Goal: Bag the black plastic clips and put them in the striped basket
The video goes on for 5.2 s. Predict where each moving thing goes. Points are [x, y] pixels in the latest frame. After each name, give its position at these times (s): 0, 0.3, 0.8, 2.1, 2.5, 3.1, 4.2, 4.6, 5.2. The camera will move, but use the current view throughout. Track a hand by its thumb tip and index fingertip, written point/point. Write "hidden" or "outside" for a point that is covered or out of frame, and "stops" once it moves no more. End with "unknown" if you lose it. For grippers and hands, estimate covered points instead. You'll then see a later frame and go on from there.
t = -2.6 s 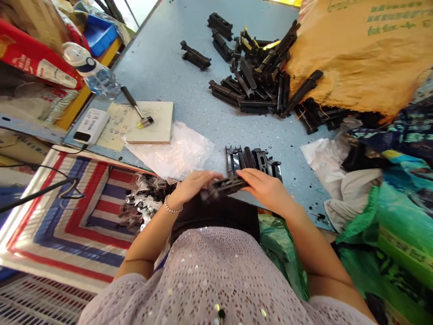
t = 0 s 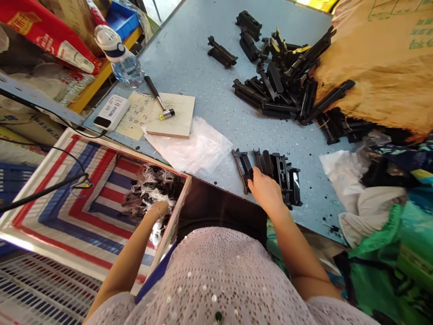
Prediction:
black plastic clip: [244, 170] [241, 158] [223, 143] [163, 217] hidden hidden hidden hidden hidden
black plastic clip: [264, 163] [264, 163] [264, 163] [264, 163] [262, 173] [227, 152] [149, 195] hidden hidden
black plastic clip: [280, 174] [280, 174] [280, 174] [280, 174] [280, 174] [280, 174] [280, 174] [270, 176] [216, 149]
small clear plastic bag: hidden [208, 142] [206, 147] [151, 220] hidden hidden hidden hidden hidden
small clear plastic bag: hidden hidden hidden hidden hidden [197, 151] [144, 194] hidden hidden
left hand: [183, 196]/[174, 203] [214, 159]/[214, 160] [199, 149]/[205, 148] [168, 223]/[169, 222] [189, 197]/[185, 201] [187, 151]/[177, 148] [163, 216]/[170, 209] unknown
right hand: [251, 179]/[251, 173] [243, 170]/[239, 164] [223, 156]/[219, 153] [249, 175]/[244, 169] [265, 164]/[253, 162] [236, 163]/[225, 163] [250, 186]/[239, 179] [279, 165]/[264, 159] [220, 158]/[209, 162]

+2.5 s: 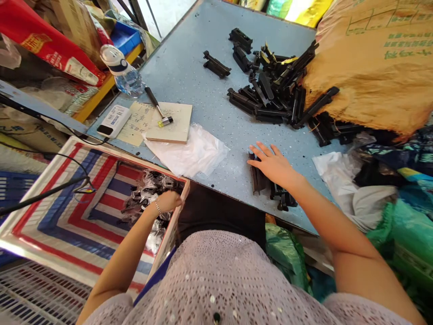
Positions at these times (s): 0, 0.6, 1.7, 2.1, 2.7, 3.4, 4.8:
black plastic clip: [256, 174] [218, 152] [149, 198] hidden hidden hidden hidden
black plastic clip: [277, 190] [277, 190] [277, 190] [264, 178] [212, 153] [206, 179] hidden
black plastic clip: [290, 198] [290, 198] [290, 198] [290, 198] [290, 198] [290, 198] [274, 180]
small clear plastic bag: hidden [194, 155] [144, 198] hidden hidden hidden hidden
small clear plastic bag: hidden hidden hidden hidden [196, 154] [198, 154] [157, 230]
left hand: [187, 200]/[184, 204] [185, 155]/[175, 152] [162, 219]/[169, 212] unknown
right hand: [260, 166]/[249, 164] [231, 165]/[221, 166] [245, 187]/[235, 180] [273, 166]/[259, 161] [215, 161]/[206, 165] [212, 183]/[208, 194] [277, 185]/[272, 181]

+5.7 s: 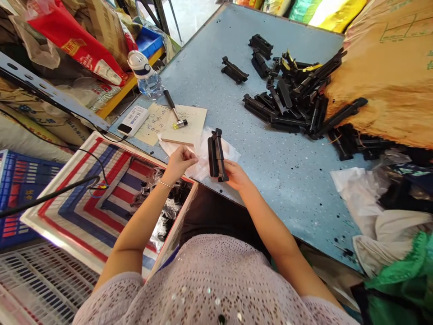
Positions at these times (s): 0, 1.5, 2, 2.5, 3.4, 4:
black plastic clip: [217, 155] [163, 230] hidden hidden hidden hidden
black plastic clip: hidden hidden hidden hidden [267, 155] [260, 183]
black plastic clip: hidden hidden hidden hidden [297, 168] [322, 176]
small clear plastic bag: [202, 158] [154, 224] hidden hidden hidden hidden
left hand: [200, 161]/[187, 158] [181, 225]/[179, 219] [190, 144]/[197, 135] [186, 148]/[197, 140] [254, 157]/[252, 148] [264, 181]/[261, 183]
right hand: [215, 161]/[211, 163] [211, 180]/[206, 168] [206, 160]/[205, 155] [215, 148]/[211, 141] [288, 145]/[287, 134] [272, 170]/[269, 174]

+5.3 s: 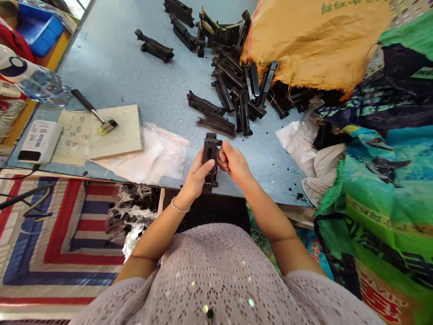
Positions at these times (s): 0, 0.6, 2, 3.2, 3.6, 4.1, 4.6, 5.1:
black plastic clip: [206, 104] [206, 104] [206, 104] [179, 137] [183, 158] [193, 166] [195, 169] [229, 140]
black plastic clip: [216, 124] [210, 122] [199, 157] [203, 176] stops
black plastic clip: [210, 161] [203, 167] hidden [227, 167] stops
black plastic clip: [240, 149] [240, 149] [240, 149] [240, 149] [240, 149] [245, 160] [252, 167] [252, 167]
right hand: [225, 148]/[220, 164] [219, 123]/[219, 116] [215, 151]/[206, 164] [202, 137]/[199, 140] [187, 158]/[196, 159] [246, 163]/[252, 158] [210, 156]/[202, 152] [229, 151]/[221, 154]

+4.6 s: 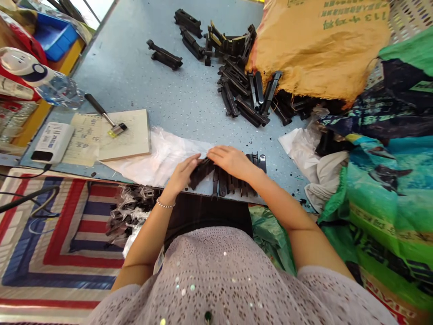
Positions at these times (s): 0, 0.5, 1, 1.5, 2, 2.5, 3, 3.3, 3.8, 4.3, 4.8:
black plastic clip: [201, 172] [235, 144] [208, 155] [185, 160] hidden hidden hidden hidden hidden hidden hidden
black plastic clip: [220, 181] [220, 181] [220, 181] [220, 181] [209, 176] [183, 185] [142, 164] [155, 192] [116, 214] hidden hidden
black plastic clip: [231, 184] [231, 184] [231, 184] [231, 184] [231, 184] [231, 184] [231, 184] [231, 184] [231, 184] [207, 170] [160, 159]
small clear plastic bag: hidden [188, 150] [190, 159] [191, 162] hidden hidden hidden hidden hidden hidden hidden
small clear plastic bag: hidden hidden hidden hidden hidden [167, 158] [158, 164] [161, 164] [143, 207] hidden hidden
left hand: [197, 160]/[202, 155] [199, 159]/[196, 161] [180, 164]/[186, 160] [191, 193]/[199, 176] unknown
right hand: [216, 160]/[208, 156] [235, 155]/[227, 158] [215, 162]/[211, 165] [197, 176]/[193, 184] [219, 186]/[220, 171] [202, 188]/[198, 179] [171, 172]/[171, 170] [183, 189]/[180, 191] [192, 195]/[182, 189] [219, 174]/[217, 164] [176, 167]/[173, 167]

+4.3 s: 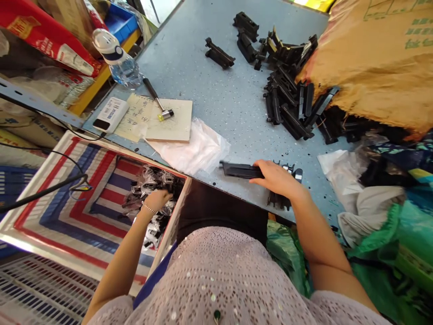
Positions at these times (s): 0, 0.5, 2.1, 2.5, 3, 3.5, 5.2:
black plastic clip: [241, 170] [209, 148] hidden hidden hidden hidden hidden
black plastic clip: [277, 198] [277, 198] [262, 181] [230, 151] [192, 142] [203, 169] hidden
small clear plastic bag: hidden [195, 154] [154, 229] hidden hidden hidden hidden
right hand: [250, 177]/[249, 167] [216, 159]/[210, 159] [274, 179]/[269, 172] [236, 162]/[230, 162] [196, 152]/[194, 153] [212, 174]/[210, 173] [228, 153]/[232, 145]

